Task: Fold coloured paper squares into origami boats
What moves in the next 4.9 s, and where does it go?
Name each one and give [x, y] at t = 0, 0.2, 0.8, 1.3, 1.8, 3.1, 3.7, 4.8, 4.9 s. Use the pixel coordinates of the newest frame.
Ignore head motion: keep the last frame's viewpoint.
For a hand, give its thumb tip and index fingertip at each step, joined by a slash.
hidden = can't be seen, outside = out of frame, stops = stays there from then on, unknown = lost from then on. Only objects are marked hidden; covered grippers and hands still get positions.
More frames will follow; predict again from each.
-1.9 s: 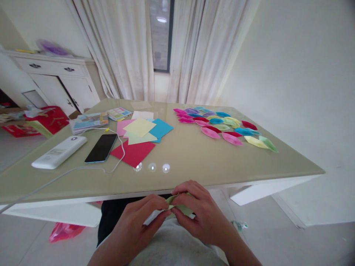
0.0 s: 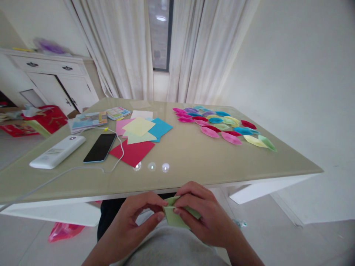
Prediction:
light green origami paper: [175, 212] [174, 211] [173, 210] [172, 204] [172, 202] [172, 205] [173, 207] [174, 197] [174, 197]
left hand: [159, 213]/[163, 203] [160, 208]/[165, 206] [162, 204]/[166, 206] [164, 205]/[166, 203] [165, 200]/[162, 204] [159, 206]/[168, 206] [161, 204]/[165, 203] [154, 196]/[159, 198] [154, 196]/[160, 199]
right hand: [178, 210]/[175, 211] [176, 210]/[173, 211] [177, 209]/[173, 211] [177, 207]/[173, 206] [176, 205]/[173, 206] [176, 206]/[172, 207] [176, 207]/[173, 208] [179, 206]/[176, 190] [179, 207]/[177, 186]

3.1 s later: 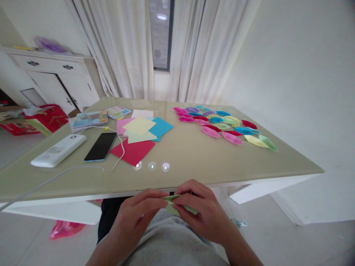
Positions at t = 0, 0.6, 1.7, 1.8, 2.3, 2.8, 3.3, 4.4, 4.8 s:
light green origami paper: [172, 204] [173, 206] [174, 196] [174, 196] [170, 190] [168, 192] [166, 192] [169, 190] [169, 188]
left hand: [160, 205]/[169, 205] [162, 203]/[166, 202] [155, 195]/[160, 197] [155, 195]/[160, 198] [149, 194]/[155, 194] [146, 195]/[153, 194] [148, 194]/[153, 189] [162, 206]/[172, 197] [162, 204]/[172, 193]
right hand: [177, 205]/[173, 206] [177, 206]/[174, 207] [179, 206]/[177, 189] [180, 206]/[178, 185] [195, 187]/[187, 179] [191, 189]/[189, 191] [184, 205]/[182, 198] [180, 207]/[176, 198] [180, 205]/[179, 195]

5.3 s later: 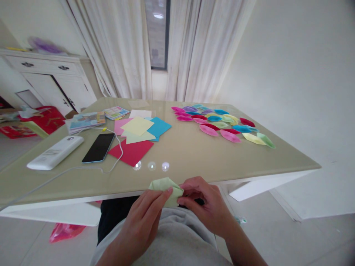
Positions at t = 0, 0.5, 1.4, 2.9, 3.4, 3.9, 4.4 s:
light green origami paper: [167, 188] [165, 189] [165, 192] [165, 197] [164, 193] [164, 196] [169, 202]
left hand: [160, 205]/[171, 190] [165, 199]/[169, 194] [165, 201]/[171, 198] [167, 201]/[169, 203] [168, 203]/[169, 208] [168, 207]/[170, 213] [166, 208]/[169, 215]
right hand: [178, 200]/[179, 191] [178, 199]/[173, 191] [180, 200]/[173, 195] [177, 209]/[169, 197] [179, 206]/[169, 204] [181, 208]/[169, 216] [182, 211]/[173, 216]

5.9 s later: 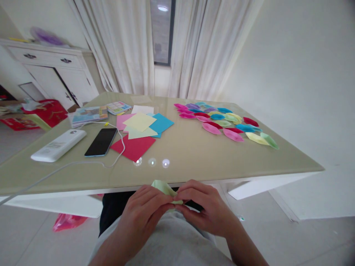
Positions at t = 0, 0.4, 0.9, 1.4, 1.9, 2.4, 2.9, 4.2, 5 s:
light green origami paper: [168, 190] [167, 188] [166, 189] [165, 188] [166, 188] [169, 185] [168, 182] [170, 187] [172, 185]
left hand: [170, 203]/[175, 203] [169, 201]/[173, 202] [169, 201]/[172, 202] [167, 201]/[172, 202] [167, 201]/[174, 199] [149, 190]/[151, 184] [147, 193]/[149, 183] [158, 200]/[166, 195] [163, 198]/[167, 195]
right hand: [177, 208]/[173, 203] [179, 207]/[173, 202] [181, 203]/[175, 202] [180, 203]/[174, 202] [177, 202]/[175, 200] [190, 189]/[187, 190] [188, 193]/[185, 190] [182, 196]/[178, 197] [176, 198]/[172, 197]

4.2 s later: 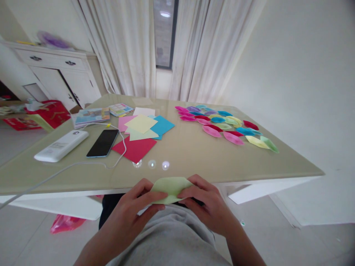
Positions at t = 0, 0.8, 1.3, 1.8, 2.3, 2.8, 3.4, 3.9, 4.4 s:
left hand: [159, 202]/[167, 197] [164, 200]/[168, 197] [162, 198]/[164, 201] [157, 197]/[165, 191] [158, 199]/[163, 195] [155, 198]/[164, 194] [155, 191]/[158, 195] [152, 190]/[152, 197] [149, 186]/[150, 193]
right hand: [183, 198]/[179, 199] [177, 200]/[173, 199] [177, 198]/[174, 199] [178, 195]/[178, 199] [181, 191]/[181, 197] [182, 192]/[183, 199] [182, 191]/[185, 195] [184, 187]/[181, 193] [183, 189]/[181, 188]

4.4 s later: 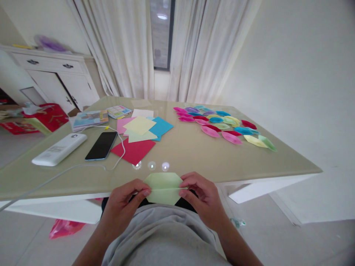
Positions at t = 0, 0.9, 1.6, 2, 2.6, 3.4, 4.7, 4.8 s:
light green origami paper: [164, 188] [161, 182] [161, 179] stops
left hand: [148, 188]/[149, 195] [173, 198]/[176, 194] [175, 194]/[177, 192] [173, 192]/[177, 197] [176, 194]/[180, 195] [174, 192]/[178, 193] stops
right hand: [181, 189]/[180, 189] [183, 190]/[175, 192] [186, 196]/[172, 187] [184, 199]/[169, 188] [185, 199]/[169, 189] [185, 197]/[170, 187] [183, 194]/[171, 188] [183, 194]/[172, 187]

